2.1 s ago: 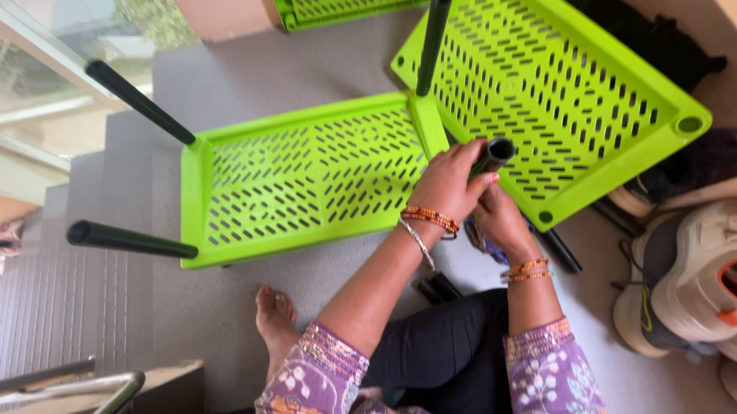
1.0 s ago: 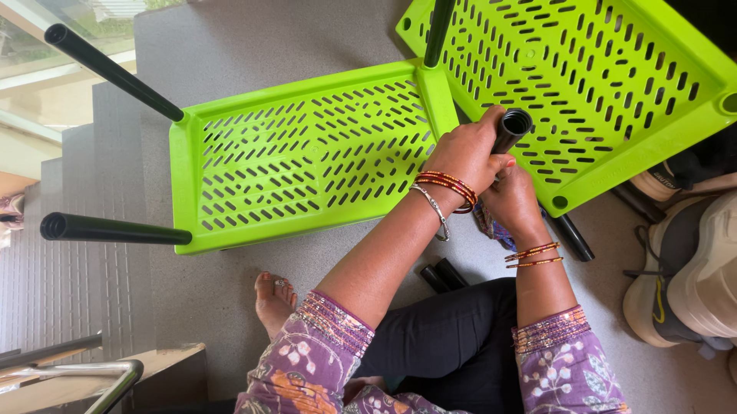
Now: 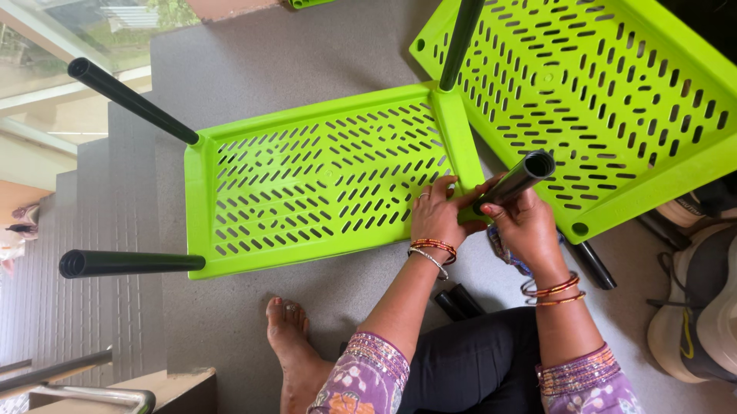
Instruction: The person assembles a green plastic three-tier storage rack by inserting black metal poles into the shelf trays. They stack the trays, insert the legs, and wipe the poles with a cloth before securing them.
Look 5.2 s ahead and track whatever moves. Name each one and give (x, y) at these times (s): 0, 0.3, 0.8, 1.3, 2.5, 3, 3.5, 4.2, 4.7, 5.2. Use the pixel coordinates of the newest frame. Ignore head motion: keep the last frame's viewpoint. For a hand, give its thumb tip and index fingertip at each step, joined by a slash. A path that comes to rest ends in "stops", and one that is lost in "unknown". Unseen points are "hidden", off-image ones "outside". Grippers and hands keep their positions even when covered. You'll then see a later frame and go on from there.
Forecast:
green perforated tray with black feet: (329, 179) (327, 182) (330, 177) (329, 195) (319, 269) stops
green perforated shelf tray: (548, 80) (548, 80) (548, 80) (548, 80) (634, 100) outside outside (302, 51) (306, 98) (287, 116)
black pole: (509, 186) (507, 186) (517, 191) (462, 328) stops
left hand: (483, 231)/(483, 190) (483, 219)/(479, 192) (484, 220)/(478, 192) (490, 222)/(475, 185) (639, 318)/(681, 239) outside (604, 290)/(719, 296) (429, 273)/(472, 260) (391, 286)/(421, 274) (336, 278)/(343, 252)
right hand: (485, 208)/(492, 184) (477, 205)/(489, 181) (497, 184)/(509, 160) (577, 191)/(604, 170) (711, 237)/outside outside outside (556, 187)/(541, 146) (519, 215)/(527, 148) (516, 181)/(496, 138)

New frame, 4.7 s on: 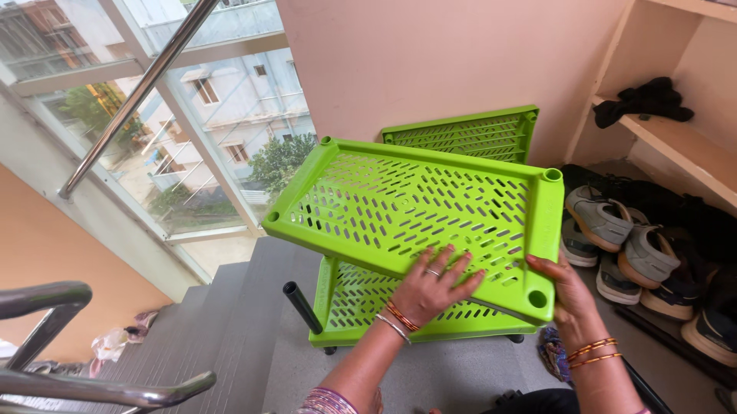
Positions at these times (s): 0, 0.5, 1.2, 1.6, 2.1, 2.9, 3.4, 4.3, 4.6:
green perforated shelf tray: (408, 205) (393, 214) (378, 212) (398, 206) (407, 204) (435, 196) (431, 196) (429, 202) (410, 229)
black pole: (304, 308) (304, 308) (304, 308) (304, 308) (293, 272) (316, 267) (319, 272) (324, 286) (326, 286)
left hand: (459, 284)/(477, 268) (430, 275)/(436, 258) (411, 238)/(409, 232) (421, 285)/(412, 235) (313, 261)/(274, 238) (331, 256)/(298, 237) (332, 263)/(305, 242) (337, 275)/(317, 258) (334, 283)/(327, 259)
right hand: (530, 261)/(531, 233) (526, 247)/(514, 230) (452, 274)/(447, 229) (478, 262)/(471, 226) (492, 260)/(482, 226) (533, 241)/(527, 210) (526, 243)/(520, 213) (357, 281)/(337, 240) (360, 295)/(347, 248)

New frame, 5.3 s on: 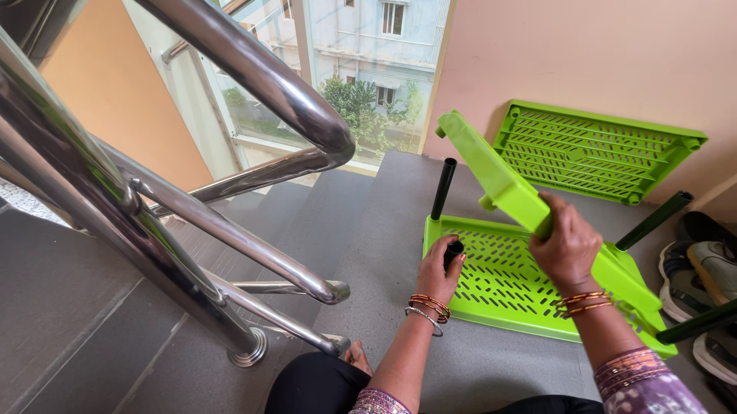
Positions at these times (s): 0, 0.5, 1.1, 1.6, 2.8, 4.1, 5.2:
green perforated shelf tray: (541, 219) (583, 185) (591, 197) (572, 190) (564, 182) (573, 189) (577, 199)
left hand: (463, 256)/(453, 236) (427, 216)/(433, 194) (466, 222)/(456, 208) (460, 219)/(451, 202) (461, 241)/(453, 218) (458, 223)/(454, 218) (456, 213)/(448, 208)
right hand: (544, 223)/(543, 193) (543, 217)/(529, 190) (526, 234)/(513, 211) (513, 231)/(502, 208) (460, 233)/(460, 205) (473, 236)/(474, 205) (472, 241)/(469, 203)

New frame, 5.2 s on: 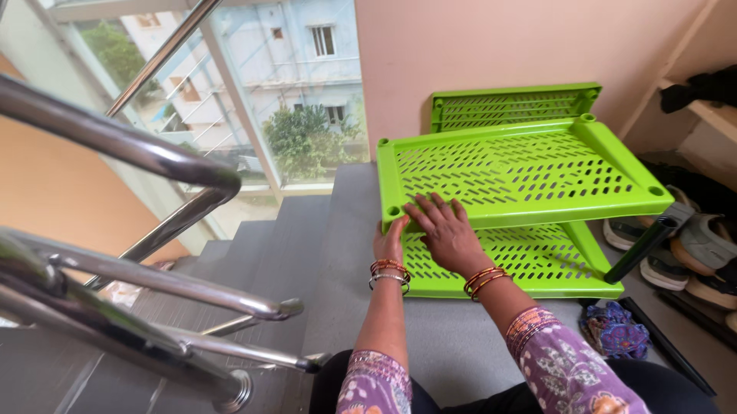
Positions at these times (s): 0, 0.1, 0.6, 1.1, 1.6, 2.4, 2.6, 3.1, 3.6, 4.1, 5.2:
green perforated shelf tray: (502, 173) (505, 167) (502, 168) (505, 160) (505, 166) (521, 167) (528, 164) (536, 164) (543, 164) (548, 159) (551, 149)
black pole: (639, 251) (639, 251) (639, 251) (639, 251) (637, 243) (614, 250) (610, 249) (608, 248) (597, 251) (597, 261) (605, 283)
left hand: (402, 214)/(397, 210) (402, 217)/(395, 212) (395, 217)/(384, 214) (513, 215)/(528, 182) (502, 226)/(516, 191) (605, 209)/(635, 183) (600, 223)/(638, 187) (600, 228)/(641, 190) (601, 228)/(641, 191) (620, 211)/(645, 191) (627, 216)/(646, 202)
right hand: (421, 237)/(407, 203) (421, 238)/(407, 204) (533, 222)/(525, 190) (533, 220)/(534, 189) (630, 228)/(665, 215) (615, 238)/(631, 231) (614, 235)/(630, 228) (612, 234)/(626, 228) (596, 241)/(604, 232) (591, 245)/(593, 239) (605, 259)/(614, 229)

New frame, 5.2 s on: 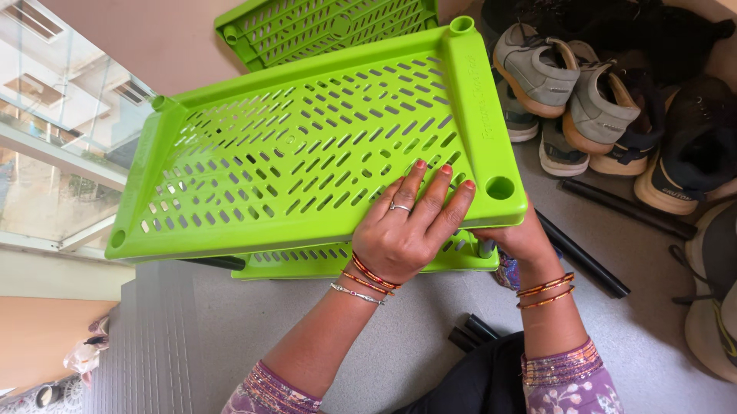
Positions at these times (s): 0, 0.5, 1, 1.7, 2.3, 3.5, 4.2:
green perforated tray with black feet: (334, 258) (334, 258) (334, 258) (334, 258) (345, 329) outside (333, 411)
green perforated shelf tray: (294, 143) (297, 152) (291, 154) (301, 167) (274, 174) (256, 196) (251, 194)
black pole: (486, 244) (492, 233) hidden hidden (435, 335) outside outside
black pole: (217, 262) (217, 262) (217, 262) (217, 262) (180, 248) hidden hidden
black pole: hidden hidden hidden hidden (491, 197) (482, 290) hidden
left hand: (447, 208)/(466, 179) (472, 221)/(511, 155) (468, 209)/(503, 153) (371, 259)/(348, 212) (314, 262)/(253, 257) (405, 372)/(350, 281) (308, 358)/(295, 303)
right hand: (471, 228)/(474, 177) (478, 209)/(493, 188) (460, 207)/(475, 172) (485, 231)/(482, 237) (416, 297)/(423, 285) (381, 346)/(361, 308) (398, 309)/(383, 291)

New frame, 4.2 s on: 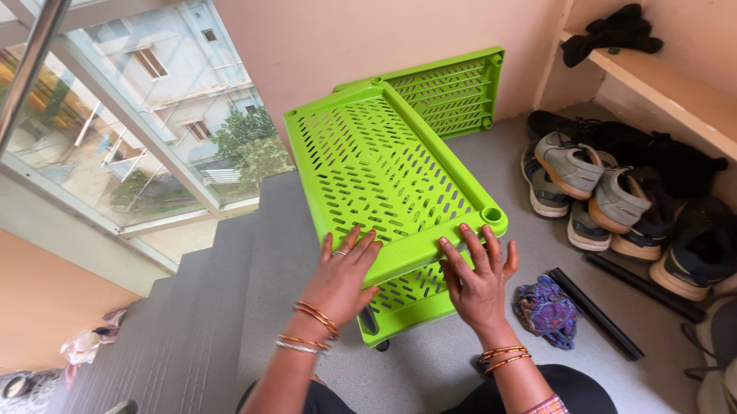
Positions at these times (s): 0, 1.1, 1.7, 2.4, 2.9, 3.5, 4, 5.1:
green perforated tray with black feet: (403, 297) (466, 260) (466, 260) (466, 260) (456, 272) (381, 272) (477, 238) (415, 245)
green perforated shelf tray: (371, 164) (395, 156) (403, 150) (401, 152) (409, 145) (409, 144) (415, 151) (387, 157)
black pole: (367, 319) (372, 271) (372, 271) (372, 271) (358, 260) (346, 261) (334, 259) (272, 238)
black pole: hidden hidden hidden hidden hidden hidden (504, 145) (493, 164)
black pole: hidden (489, 246) (490, 246) (487, 250) (459, 270) hidden hidden hidden
left hand: (371, 290)/(375, 244) (435, 240)/(442, 202) (440, 245)/(448, 204) (459, 241)/(455, 212) (450, 259)/(449, 216) (474, 255)/(446, 243) (447, 273)/(428, 251) (353, 282)/(311, 240)
right hand: (443, 266)/(439, 243) (485, 248)/(484, 233) (482, 242)/(489, 233) (470, 244)/(470, 244) (445, 263)/(449, 256) (431, 283)/(432, 278) (415, 292)/(415, 281) (346, 308)/(353, 301)

